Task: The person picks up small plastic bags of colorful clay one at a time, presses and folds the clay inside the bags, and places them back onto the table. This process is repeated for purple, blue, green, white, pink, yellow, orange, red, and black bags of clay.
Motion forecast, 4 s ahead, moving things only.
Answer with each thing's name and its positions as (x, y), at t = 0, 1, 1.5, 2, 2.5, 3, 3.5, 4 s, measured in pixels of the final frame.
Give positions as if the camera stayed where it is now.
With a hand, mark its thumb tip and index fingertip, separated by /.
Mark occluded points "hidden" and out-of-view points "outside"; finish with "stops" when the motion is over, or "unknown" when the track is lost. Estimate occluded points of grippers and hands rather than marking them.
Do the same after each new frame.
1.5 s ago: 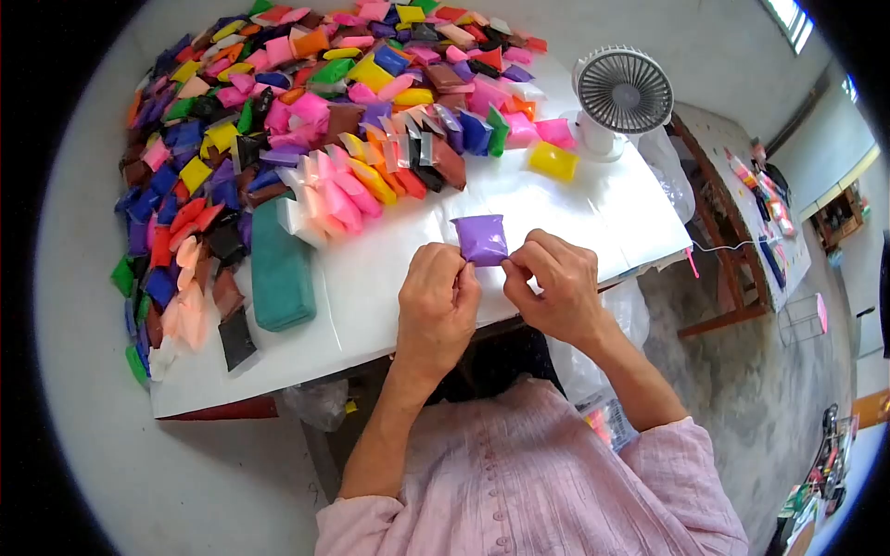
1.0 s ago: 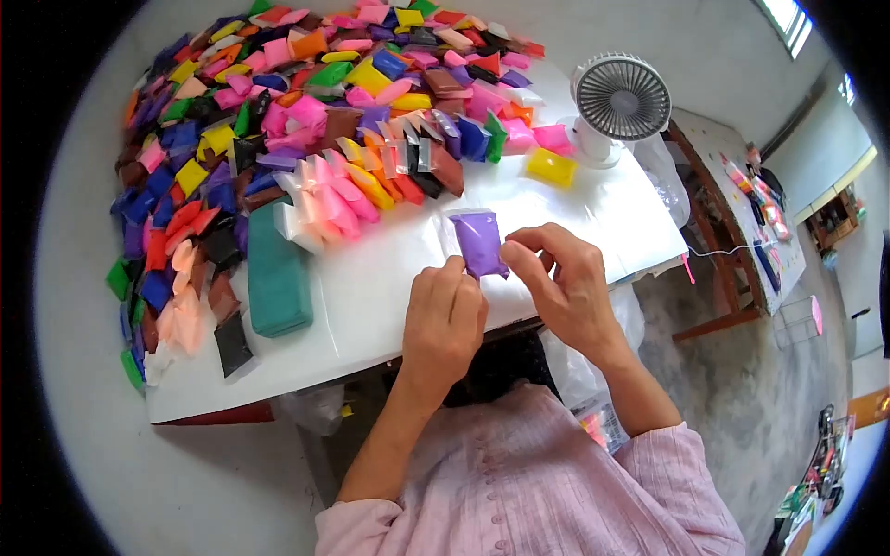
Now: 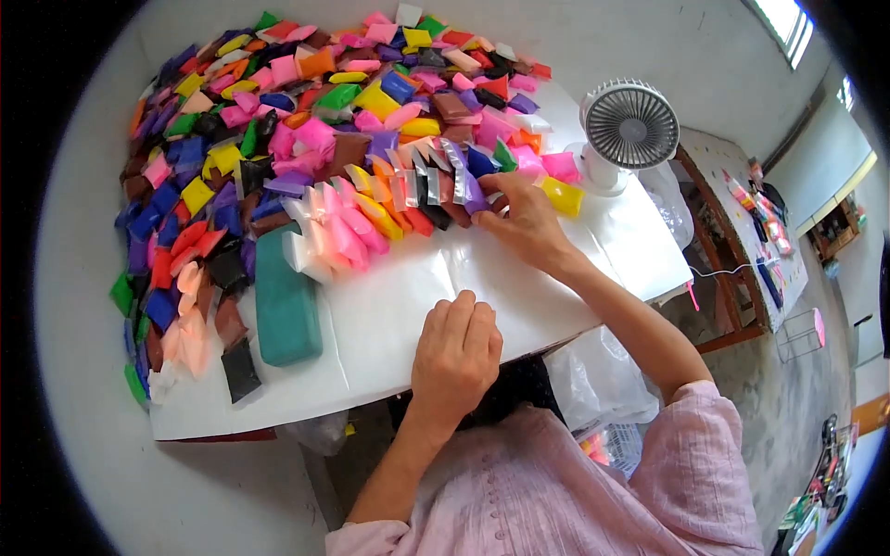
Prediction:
blue clay bag: (229, 220) (229, 220) (229, 220) (229, 220) (210, 207) (390, 260) (493, 282) (495, 291)
left hand: (484, 320)/(483, 308) (485, 324)/(484, 312) (453, 338)/(455, 326) (207, 228)/(209, 204) (215, 213)/(196, 195) (400, 269)/(376, 233) (493, 293)/(482, 267) (484, 302)/(477, 284)
right hand: (481, 215)/(480, 181) (505, 250)/(509, 224) (513, 281)/(518, 272) (516, 281)/(518, 273) (516, 281)/(520, 273) (504, 269)/(504, 250) (502, 280)/(512, 280) (493, 300)/(501, 283)

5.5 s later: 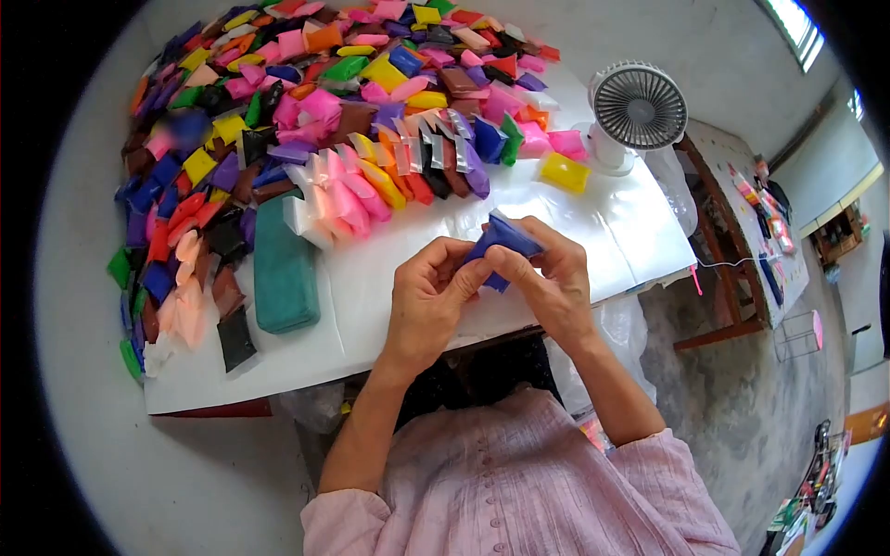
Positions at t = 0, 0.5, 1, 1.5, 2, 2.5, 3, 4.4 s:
blue clay bag: (502, 246) (490, 239) (510, 236) (497, 251) (497, 254) (512, 246) (535, 184) (490, 161)
left hand: (487, 263)/(486, 257) (476, 253)/(475, 247) (486, 270)/(476, 262) (477, 271)/(472, 271) (485, 277)/(479, 274) (487, 277)/(489, 269) (478, 265)/(470, 245) (488, 276)/(483, 271)
right hand: (492, 252)/(489, 237) (491, 243)/(492, 242) (517, 214)/(512, 244) (520, 277)/(538, 276) (519, 278)/(536, 279) (535, 278)/(543, 279) (536, 207)/(554, 203) (510, 196)/(522, 187)

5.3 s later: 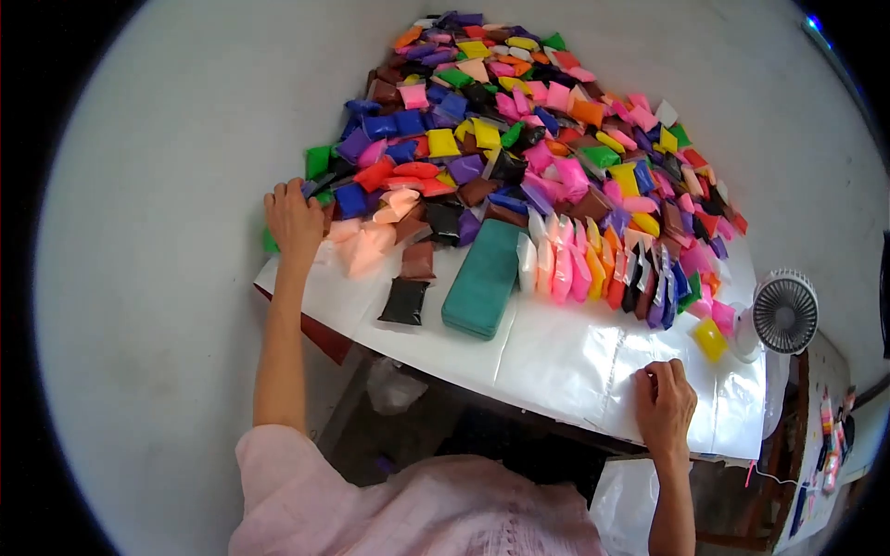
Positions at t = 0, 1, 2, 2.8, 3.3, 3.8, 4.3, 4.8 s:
green clay bag: (317, 161) (327, 156) (661, 346) (650, 369) (662, 366) (658, 388) (645, 380) (656, 376)
left hand: (306, 198)/(302, 183) (318, 163)/(314, 148) (660, 346)/(666, 313) (660, 357)/(659, 353) (661, 341)/(677, 336) (656, 354)/(661, 352) (650, 351)/(651, 352) (656, 374)/(651, 378)
right hand: (644, 376)/(650, 377) (645, 375)/(652, 376) (654, 373)/(666, 359) (642, 381)/(646, 380) (686, 361)/(651, 372) (679, 359)/(643, 379) (649, 374)/(658, 373) (662, 366)/(661, 372)

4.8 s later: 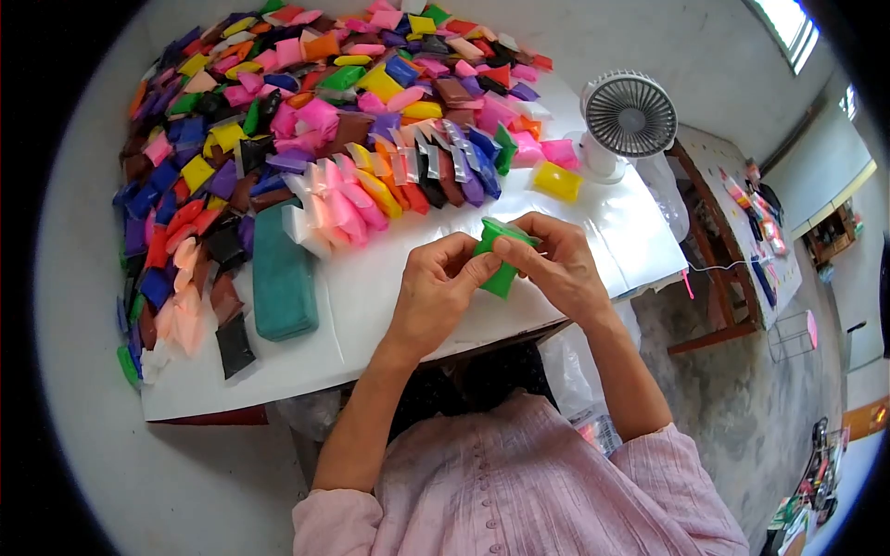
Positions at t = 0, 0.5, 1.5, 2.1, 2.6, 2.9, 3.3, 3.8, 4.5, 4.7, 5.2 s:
green clay bag: (501, 256) (504, 245) (510, 237) (507, 235) (510, 217) (525, 225) (526, 173) (504, 166) stops
left hand: (495, 255)/(496, 261) (481, 243)/(490, 258) (487, 257)/(483, 255) (489, 265)/(482, 266) (488, 258)/(492, 255) (497, 262)/(498, 253) (491, 260)/(486, 246) (491, 264)/(484, 256) (491, 265)/(483, 263) (488, 266)/(483, 263) (160, 366)/(146, 349)
right hand: (497, 243)/(504, 248) (497, 232)/(503, 247) (525, 265)/(546, 264) (526, 265)/(544, 271) (548, 255)/(544, 259) (539, 236)/(525, 243) (524, 197)/(545, 187) (507, 190)/(529, 184) (513, 190)/(531, 185) (514, 221)/(531, 223) (502, 257)/(516, 257)

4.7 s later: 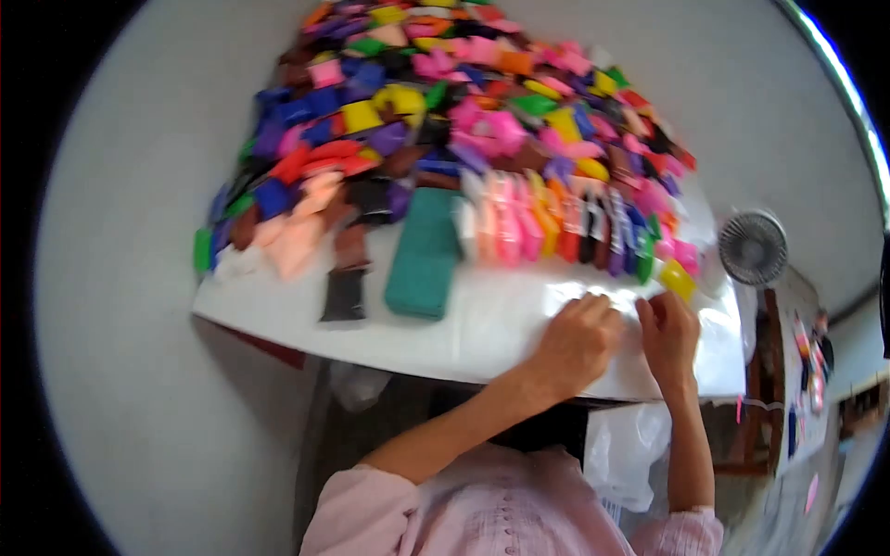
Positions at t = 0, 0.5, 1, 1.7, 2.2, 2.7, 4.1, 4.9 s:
white clay bag: hidden hidden hidden hidden hidden hidden (588, 191) (624, 338)
left hand: (613, 333)/(611, 328) (256, 275)/(249, 251) (247, 221)/(250, 209) (318, 133)/(321, 126) (393, 83)/(392, 72) (500, 104)/(508, 104) (575, 171)/(585, 163) (621, 357)/(623, 333)
right hand: (642, 303)/(653, 310) (623, 329)/(633, 334) (623, 330)/(634, 334) (625, 332)/(635, 336) (626, 330)/(633, 335) (627, 327)/(635, 330) (638, 318)/(647, 315) (639, 341)/(646, 338)

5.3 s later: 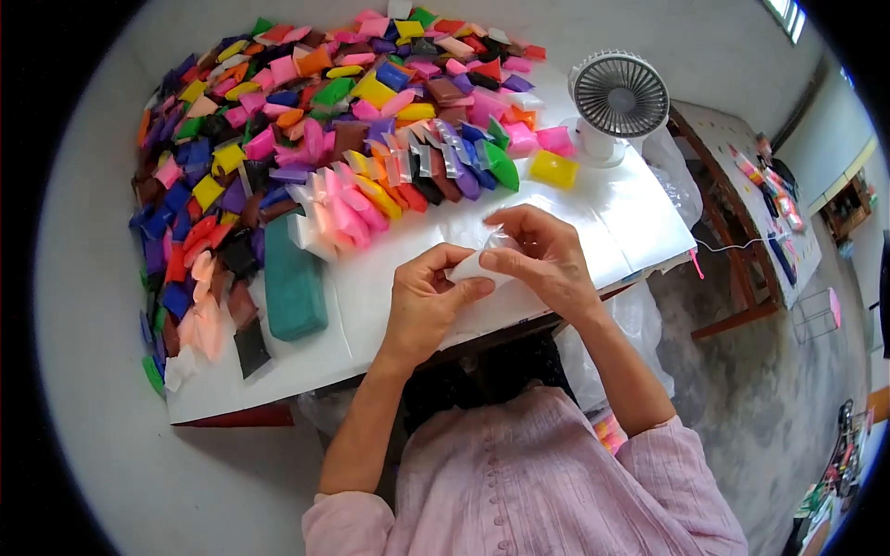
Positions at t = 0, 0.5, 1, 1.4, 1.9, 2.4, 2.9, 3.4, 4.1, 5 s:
white clay bag: (483, 264) (483, 255) (479, 262) (467, 260) (475, 262) (462, 253) (489, 261) (492, 245) (479, 254) (491, 248)
left hand: (489, 284)/(482, 259) (479, 270)/(473, 259) (468, 264)/(470, 260) (450, 252)/(452, 259) (477, 276)/(471, 259) (461, 260)/(455, 247) (473, 282)/(485, 255) (485, 266)/(484, 274) (467, 267)/(472, 282) (473, 278)/(469, 270)
right hand: (487, 248)/(498, 247) (495, 254)/(513, 258) (494, 262)/(506, 263) (482, 272)/(502, 279) (485, 267)/(509, 264) (481, 247)/(497, 259) (497, 239)/(488, 254) (497, 240)/(493, 240) (502, 230)/(497, 233) (500, 228)/(505, 248)

